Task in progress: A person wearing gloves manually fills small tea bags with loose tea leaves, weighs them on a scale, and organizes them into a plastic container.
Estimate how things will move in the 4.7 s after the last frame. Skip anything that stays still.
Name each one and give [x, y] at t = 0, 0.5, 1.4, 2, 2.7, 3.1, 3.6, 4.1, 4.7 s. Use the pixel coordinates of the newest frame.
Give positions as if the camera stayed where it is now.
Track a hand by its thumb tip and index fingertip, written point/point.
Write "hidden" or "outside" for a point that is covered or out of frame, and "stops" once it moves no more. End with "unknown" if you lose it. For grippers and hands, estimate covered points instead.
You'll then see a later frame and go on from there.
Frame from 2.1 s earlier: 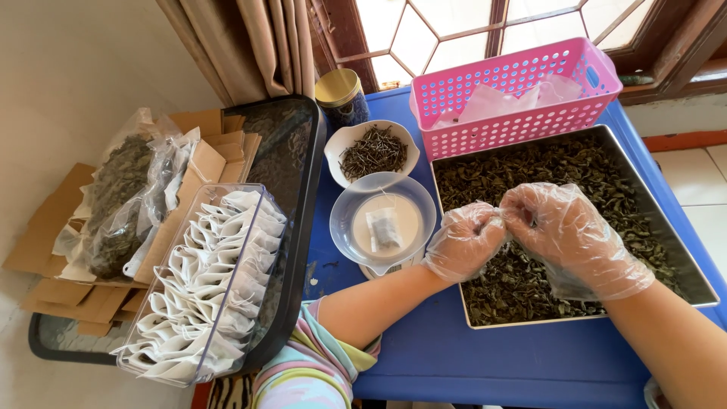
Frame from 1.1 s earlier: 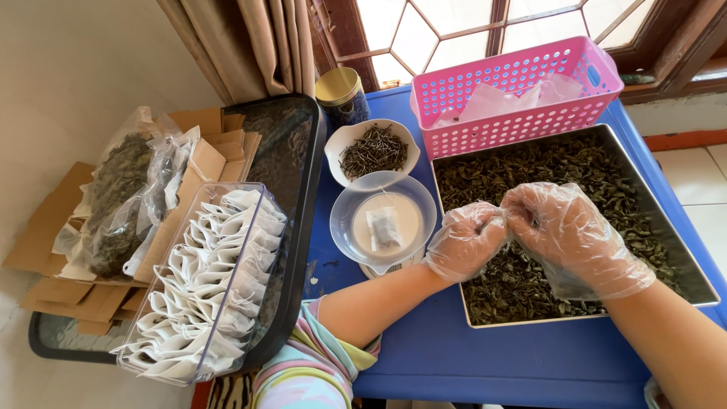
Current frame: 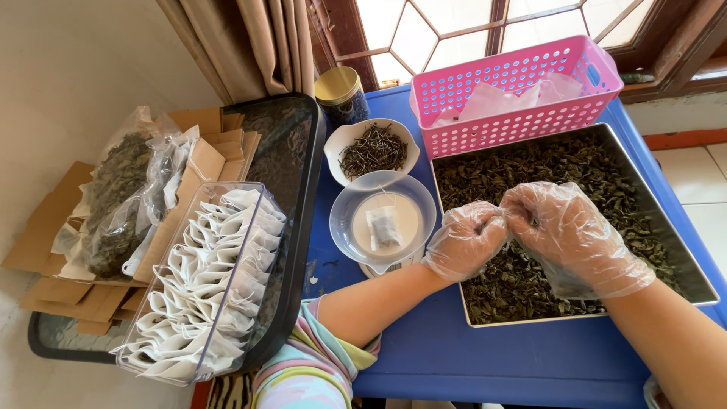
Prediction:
left hand: [497, 223]/[485, 238] [496, 217]/[500, 227] [514, 235]/[510, 226] [514, 224]/[501, 224] [512, 236]/[512, 220] [509, 227]/[513, 214] [510, 217]/[518, 199] [495, 218]/[491, 216] [498, 220]/[493, 221]
right hand: [514, 218]/[512, 212] [517, 211]/[514, 208] [514, 218]/[513, 212] [506, 211]/[501, 218] [510, 222]/[496, 231] [513, 222]/[499, 224] [519, 221]/[498, 207] [492, 254]/[500, 239] [501, 268]/[493, 260]

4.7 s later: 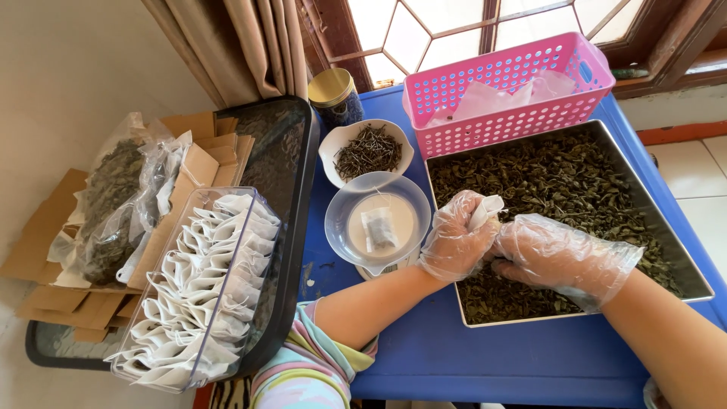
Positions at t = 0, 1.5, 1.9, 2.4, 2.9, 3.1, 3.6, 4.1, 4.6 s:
left hand: [492, 219]/[488, 220] [494, 220]/[491, 219] [494, 221]/[491, 219] [494, 221]/[493, 217] [495, 221]/[492, 219] [494, 218]/[493, 215] [499, 217]/[500, 218] [505, 226]/[501, 230] [505, 226]/[501, 230]
right hand: [498, 267]/[489, 259] [499, 267]/[494, 257] [499, 266]/[496, 257] [499, 266]/[498, 256] [499, 266]/[497, 255] [496, 245]/[504, 245] [525, 195]/[528, 187] [518, 200]/[516, 195] [518, 203]/[513, 197]

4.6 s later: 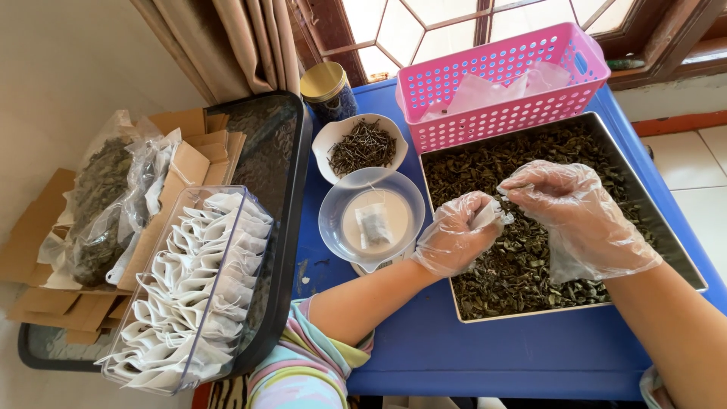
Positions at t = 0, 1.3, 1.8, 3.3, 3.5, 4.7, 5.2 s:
small white tea bag: [487, 215] [466, 197] [467, 199] [488, 220] [486, 223] [470, 205] [478, 212]
left hand: [498, 220]/[494, 224] [476, 200]/[477, 194] [476, 207]/[478, 199] [507, 223]/[494, 229] [507, 223]/[483, 232] [492, 213]/[487, 204] [497, 219]/[492, 215]
right hand: [511, 197]/[506, 191] [484, 235]/[487, 225] [478, 258]/[473, 255] [519, 200]/[515, 194] [511, 205]/[510, 204] [530, 196]/[514, 189] [517, 190]/[513, 186]

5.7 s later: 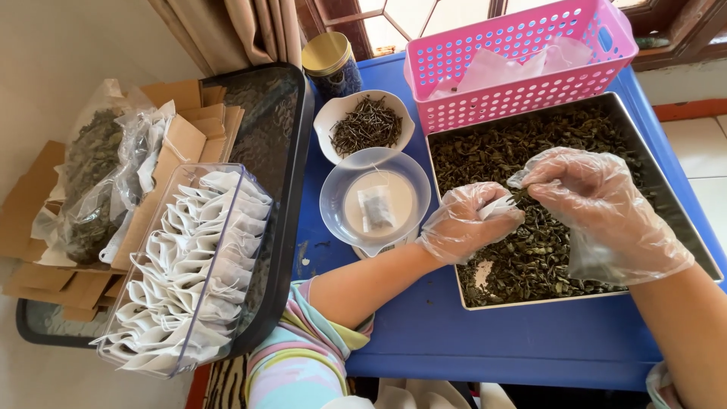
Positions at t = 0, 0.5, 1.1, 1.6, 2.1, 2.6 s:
small white tea bag: [498, 207] [497, 204] [493, 206] [490, 206] [501, 187] [501, 191]
left hand: [520, 211]/[492, 220] [519, 211]/[513, 214] [515, 216]/[514, 210] [513, 216]/[521, 198] [512, 202]/[520, 185] [507, 200]/[513, 188]
right hand: [533, 194]/[528, 192] [522, 196]/[524, 195] [523, 205]/[506, 201] [500, 214]/[499, 213] [521, 187]/[508, 182] [523, 191]/[506, 183]

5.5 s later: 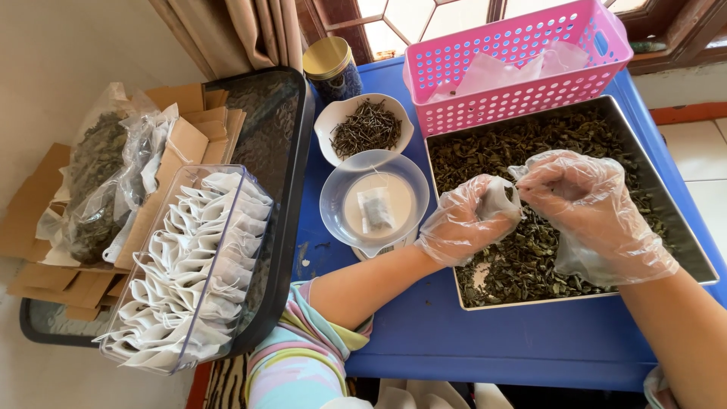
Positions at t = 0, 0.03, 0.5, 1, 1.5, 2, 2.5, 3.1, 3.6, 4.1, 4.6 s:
small white tea bag: [499, 200] [499, 200] [498, 200] [498, 199] [492, 195] [504, 179] [501, 189] [497, 190] [491, 192] [498, 201] [499, 203]
left hand: [502, 208]/[481, 199] [501, 208]/[481, 199] [512, 209]/[499, 211] [508, 213]/[493, 208] [510, 208]/[501, 197] [507, 204]/[505, 179] [507, 208]/[510, 187] [500, 200]/[505, 180] [506, 208]/[502, 190] [500, 206]/[501, 193] [499, 211]/[499, 207]
right hand: [524, 192]/[526, 194] [524, 193]/[526, 195] [530, 186]/[524, 181] [539, 177]/[535, 175] [508, 200]/[505, 190] [522, 177]/[509, 182] [509, 196]/[513, 193] [535, 176]/[532, 167] [509, 215]/[525, 222] [536, 181]/[532, 172] [526, 196]/[514, 192]

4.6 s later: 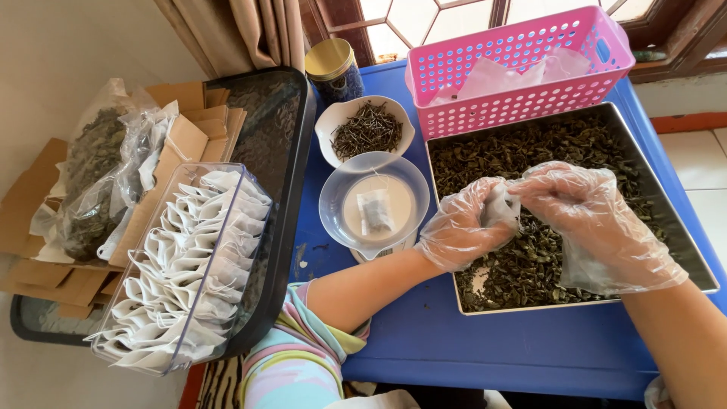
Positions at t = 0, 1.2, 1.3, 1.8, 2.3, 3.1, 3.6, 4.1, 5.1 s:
left hand: [499, 215]/[500, 210] [503, 208]/[499, 199] [500, 206]/[494, 201] [499, 217]/[490, 217] [503, 215]/[493, 213] [501, 215]/[499, 211] [488, 187]/[469, 199] [505, 217]/[496, 214] [499, 215]/[497, 195]
right hand: [527, 200]/[515, 196] [538, 178]/[531, 166] [542, 177]/[529, 164] [529, 193]/[529, 178] [532, 195]/[530, 183] [535, 203]/[526, 184] [532, 198]/[514, 194] [521, 195]/[524, 189] [502, 210]/[503, 187]

